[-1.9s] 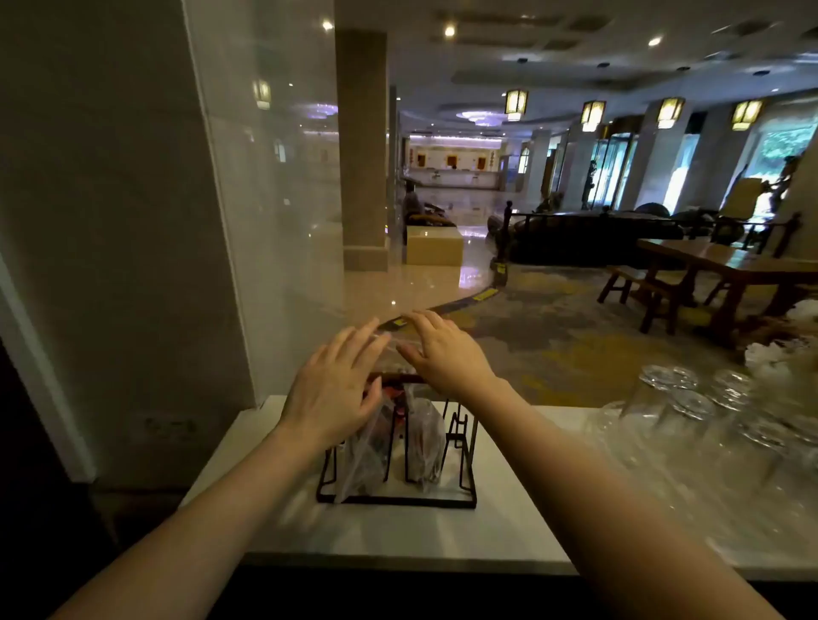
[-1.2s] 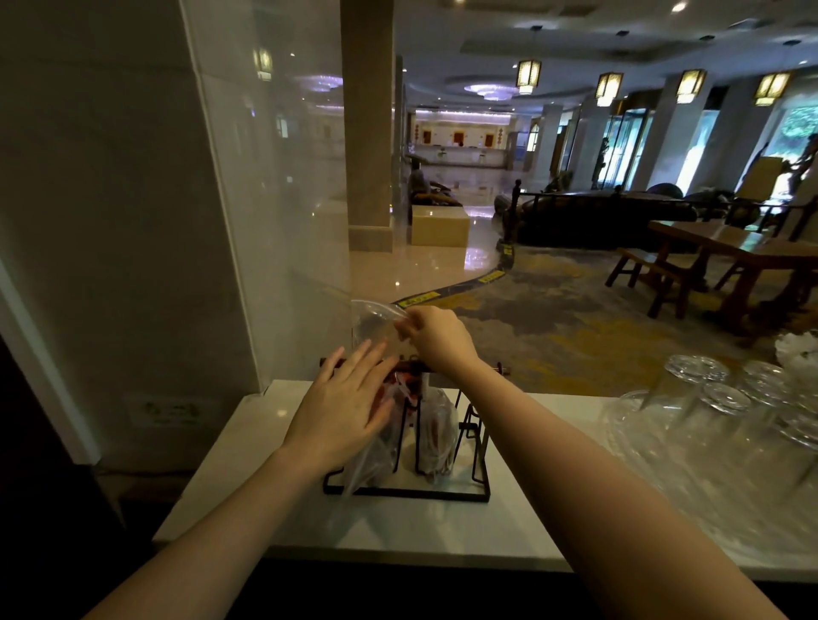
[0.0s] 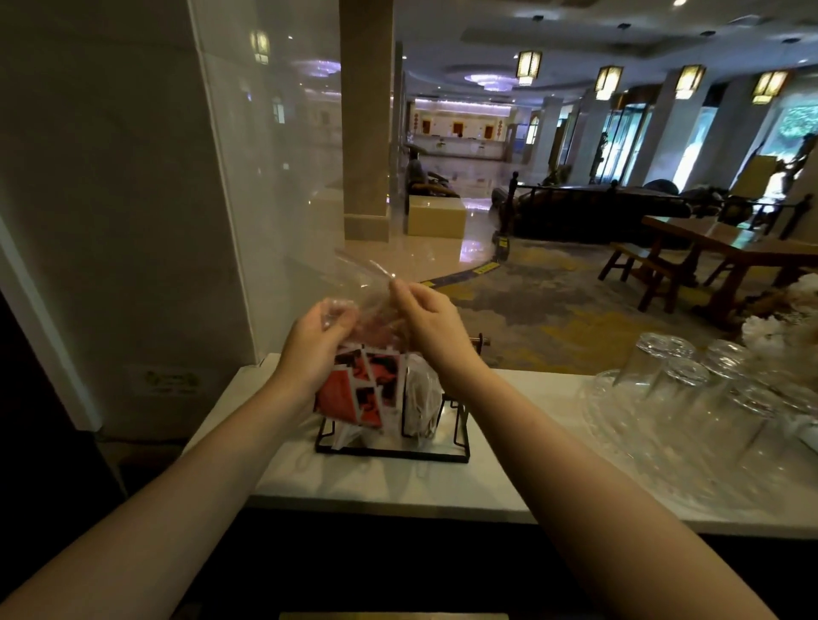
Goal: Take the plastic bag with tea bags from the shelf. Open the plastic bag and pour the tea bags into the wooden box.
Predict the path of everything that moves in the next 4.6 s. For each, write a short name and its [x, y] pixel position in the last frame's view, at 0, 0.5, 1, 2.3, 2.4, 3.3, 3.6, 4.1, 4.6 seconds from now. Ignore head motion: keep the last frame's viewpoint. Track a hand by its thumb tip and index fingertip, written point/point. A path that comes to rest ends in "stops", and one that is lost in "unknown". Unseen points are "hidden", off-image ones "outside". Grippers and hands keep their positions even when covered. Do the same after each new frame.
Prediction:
clear zip bag for red tea bags: [364, 352] [301, 500] [312, 476] outside outside outside outside stops
clear zip bag for green-white tea bags: [358, 435] [364, 435] [370, 412] outside outside outside outside outside outside
clear zip bag for brown tea bags: [423, 399] [422, 397] [440, 352] outside outside outside outside stops
bunch of red tea bags: [359, 386] [285, 519] [301, 488] hidden hidden outside stops
bunch of brown-white tea bags: [423, 407] [422, 410] [439, 371] outside outside outside outside outside outside
left hand: [356, 307]/[361, 312] [370, 405]/[349, 412] [353, 368]/[355, 389] outside outside outside outside outside outside
right hand: [394, 282]/[380, 307] [433, 364]/[432, 369] [460, 292]/[442, 303] outside outside outside outside outside outside

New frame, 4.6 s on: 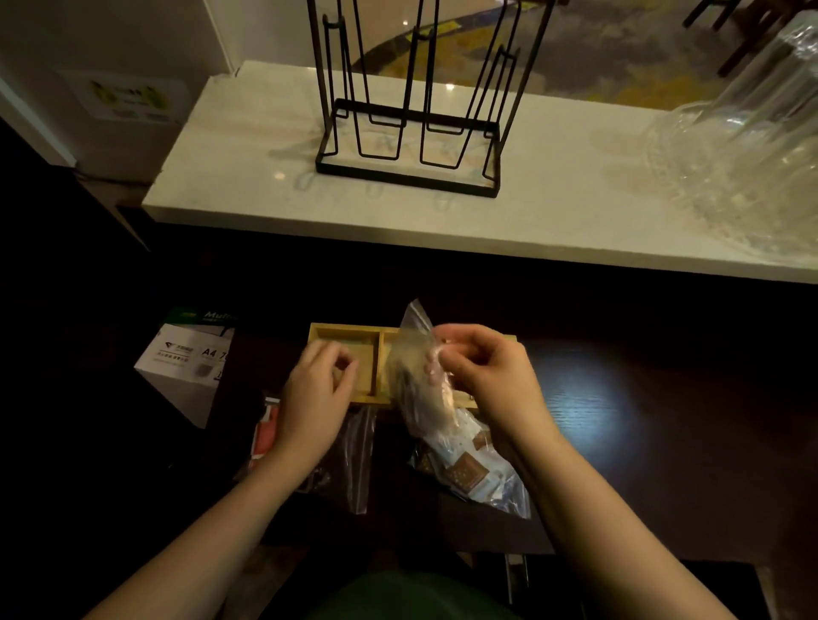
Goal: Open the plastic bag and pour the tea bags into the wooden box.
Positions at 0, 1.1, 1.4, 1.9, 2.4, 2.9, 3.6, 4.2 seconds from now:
clear zip bag for green-white tea bags: [419, 371] [414, 356] [409, 357] [402, 368] [311, 324] [303, 343] [313, 326] [321, 320]
bunch of green-white tea bags: [422, 390] [405, 370] [392, 373] [402, 379] [289, 328] [319, 358] [335, 374] [338, 367]
left hand: [353, 360]/[352, 363] [380, 320]/[375, 346] [384, 319]/[367, 329] [341, 295]/[352, 308] [261, 303]/[265, 330] [247, 299]/[242, 321] [289, 282]/[275, 299] [299, 271]/[284, 287]
right hand: [442, 353]/[432, 335] [466, 310]/[460, 304] [457, 315]/[453, 300] [370, 319]/[374, 290] [395, 301]/[390, 290] [378, 339]/[372, 334] stops

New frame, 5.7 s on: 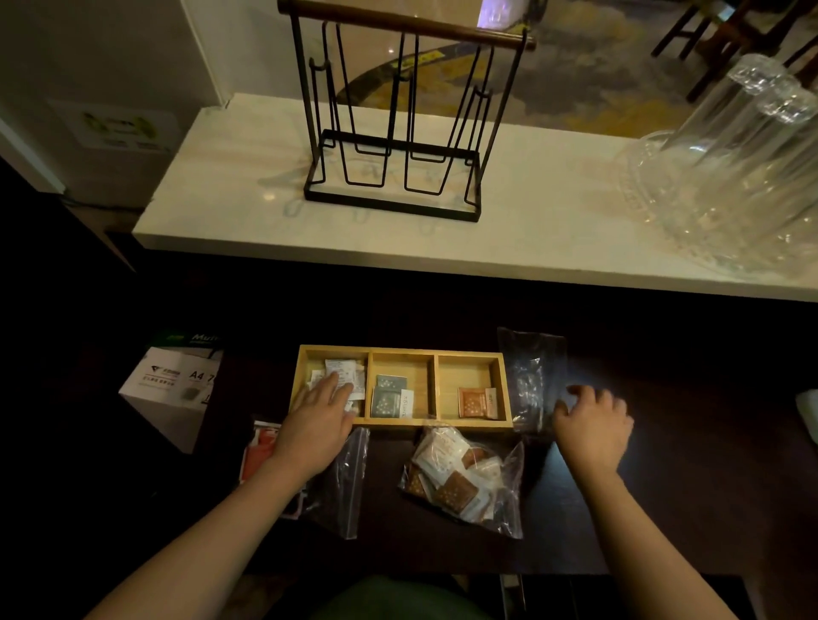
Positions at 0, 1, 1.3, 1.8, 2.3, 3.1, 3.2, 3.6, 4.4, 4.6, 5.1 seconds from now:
clear zip bag for red tea bags: [316, 479] [316, 479] [316, 479] [288, 476] [286, 474] [342, 455] [344, 456] [352, 459] [353, 466] [354, 469] [339, 477]
bunch of red tea bags: [265, 460] [265, 460] [265, 460] [254, 470] [258, 470] hidden hidden hidden [342, 483] [344, 487] [337, 482]
pair of green-white tea bags: [391, 398] [383, 398] [384, 399] [327, 378] [324, 386] stops
left hand: [354, 409]/[351, 378] [345, 429]/[332, 420] [346, 476]/[338, 454] [370, 475]/[377, 447] [342, 466]/[341, 441] [370, 429]/[359, 447] [373, 431]/[357, 446] [371, 426]/[354, 449] [332, 418]/[319, 441] [342, 412]/[329, 437] [341, 415]/[330, 437]
right hand: [566, 407]/[576, 394] [384, 398]/[395, 364] [392, 394]/[394, 382] [336, 375]/[345, 363] [376, 449]/[370, 445] [359, 445]/[352, 415] [360, 444]/[351, 419] [362, 437]/[358, 429] [399, 422]/[397, 403] [383, 412]/[382, 404] [340, 443]/[333, 415]

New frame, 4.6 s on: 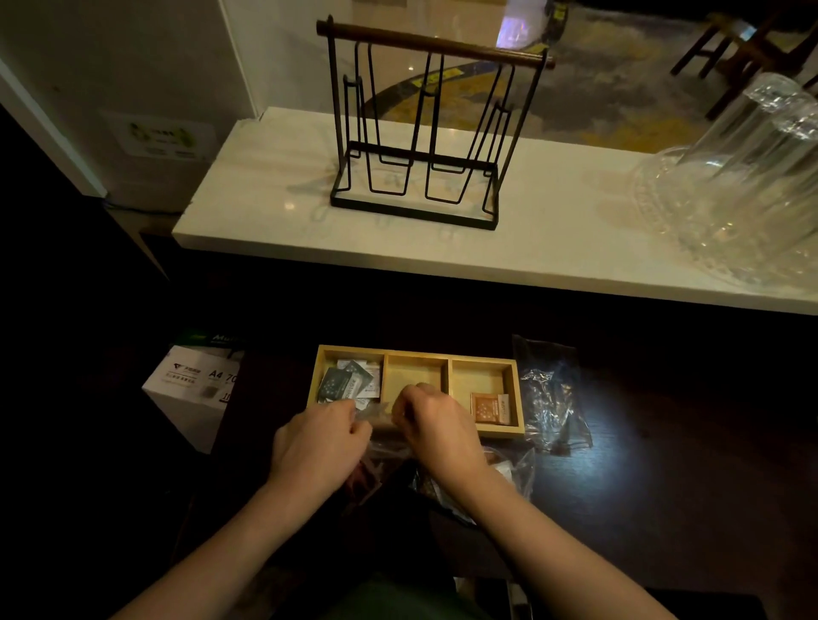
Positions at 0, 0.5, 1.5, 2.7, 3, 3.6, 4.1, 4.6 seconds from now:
clear zip bag for red tea bags: [373, 458] [359, 464] [353, 371] [399, 340] [391, 326] [544, 365] [558, 390] [558, 387]
bunch of red tea bags: [363, 476] [356, 470] [346, 373] [437, 389] [448, 381] stops
left hand: [360, 407]/[348, 429] [359, 410]/[348, 430] [298, 339]/[295, 368] [377, 277]/[365, 303] [352, 274]/[350, 294] [464, 420]/[464, 369] [440, 391]/[445, 362] [437, 403]/[435, 361]
right hand: [399, 410]/[398, 402] [358, 437]/[352, 410] [427, 355]/[424, 354] [448, 369]/[446, 363] [453, 361]/[455, 362] [581, 372]/[580, 372] [593, 402]/[592, 382] [573, 384]/[581, 360]

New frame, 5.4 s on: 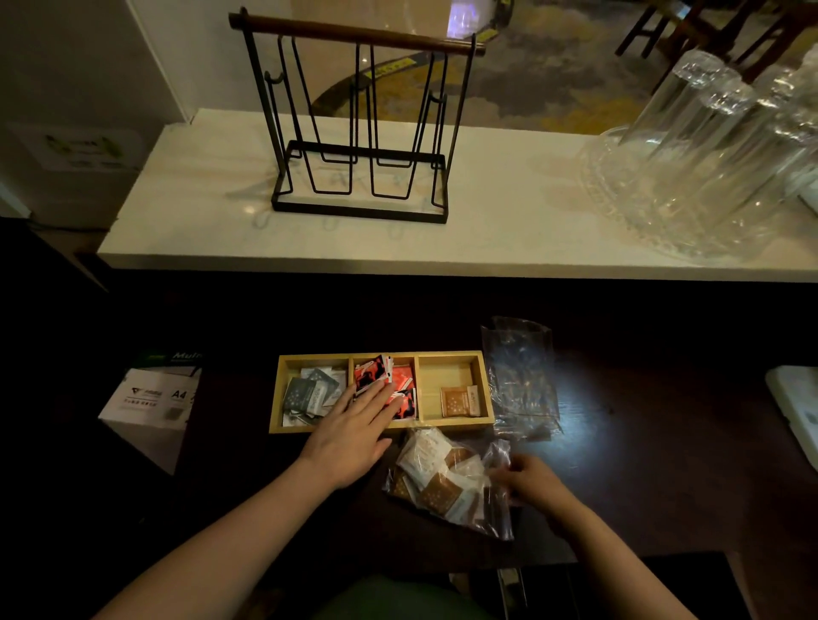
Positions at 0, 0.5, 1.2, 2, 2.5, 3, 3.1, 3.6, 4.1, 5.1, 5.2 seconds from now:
clear zip bag for brown tea bags: [451, 481] [421, 465] [393, 453] [389, 456] [393, 466] [391, 456] [379, 427] [372, 383] [387, 366] [406, 352] [406, 351]
bunch of brown-white tea bags: [438, 476] [419, 481] [395, 475] [393, 467] [394, 471] [393, 461] [379, 430] [360, 382] [397, 368] [449, 385] [450, 385]
left hand: [388, 443]/[396, 397] [400, 422]/[398, 440] [395, 438]/[387, 432] [352, 419]/[353, 434] [369, 430]/[366, 450] [340, 394]/[346, 408] [327, 401]/[339, 406] [306, 371]/[315, 387] [343, 336]/[330, 357] [375, 319]/[355, 328] [374, 316]/[354, 327]
right hand: [489, 472]/[487, 466] [424, 452]/[422, 439] [373, 416]/[374, 421] [418, 421]/[413, 419] [431, 399]/[431, 387] [372, 411]/[376, 401] [374, 384]/[381, 380] [438, 340]/[432, 330] [461, 359]/[456, 351] [475, 358]/[467, 349] [477, 355]/[469, 347]

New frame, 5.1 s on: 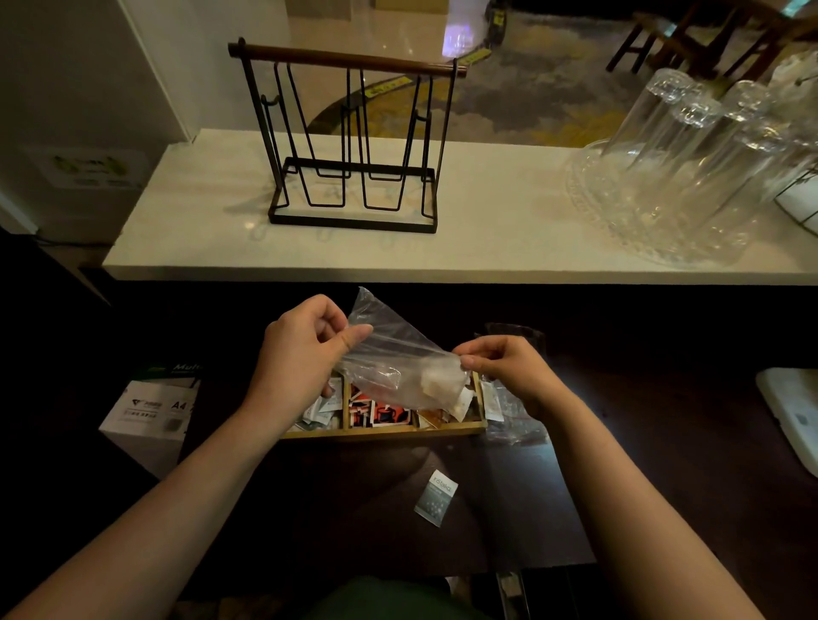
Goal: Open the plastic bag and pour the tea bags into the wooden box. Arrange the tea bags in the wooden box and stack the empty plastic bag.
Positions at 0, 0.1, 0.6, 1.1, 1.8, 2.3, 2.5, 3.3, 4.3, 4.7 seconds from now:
clear zip bag for brown tea bags: [396, 355] [396, 354] [381, 347] [499, 354] [537, 372] [514, 371] [515, 365] [546, 366] stops
green-white tea bag: [436, 497] [436, 497] [436, 497] [436, 497] [440, 497] [426, 498] [379, 429] [324, 392] [314, 390] [314, 390]
brown-white tea bag: [492, 401] [492, 401] [492, 401] [492, 401] [492, 401] [492, 401] [492, 401] [492, 401] [493, 361] [453, 378]
left hand: [365, 323]/[345, 332] [364, 320]/[345, 331] [326, 311]/[321, 323] [392, 417]/[394, 409] [412, 507]/[450, 497] [402, 492]/[416, 483] [377, 432]/[387, 412] [323, 416]/[318, 383] [408, 370]/[406, 331] [397, 364]/[405, 351]
right hand: [465, 361]/[457, 353] [467, 358]/[458, 351] [458, 350]/[460, 352] [547, 359]/[545, 355] [586, 377]/[584, 362] [528, 390]/[517, 373] [500, 407]/[500, 380] [534, 412]/[531, 405] [504, 362]/[505, 356] [451, 383]/[447, 367]

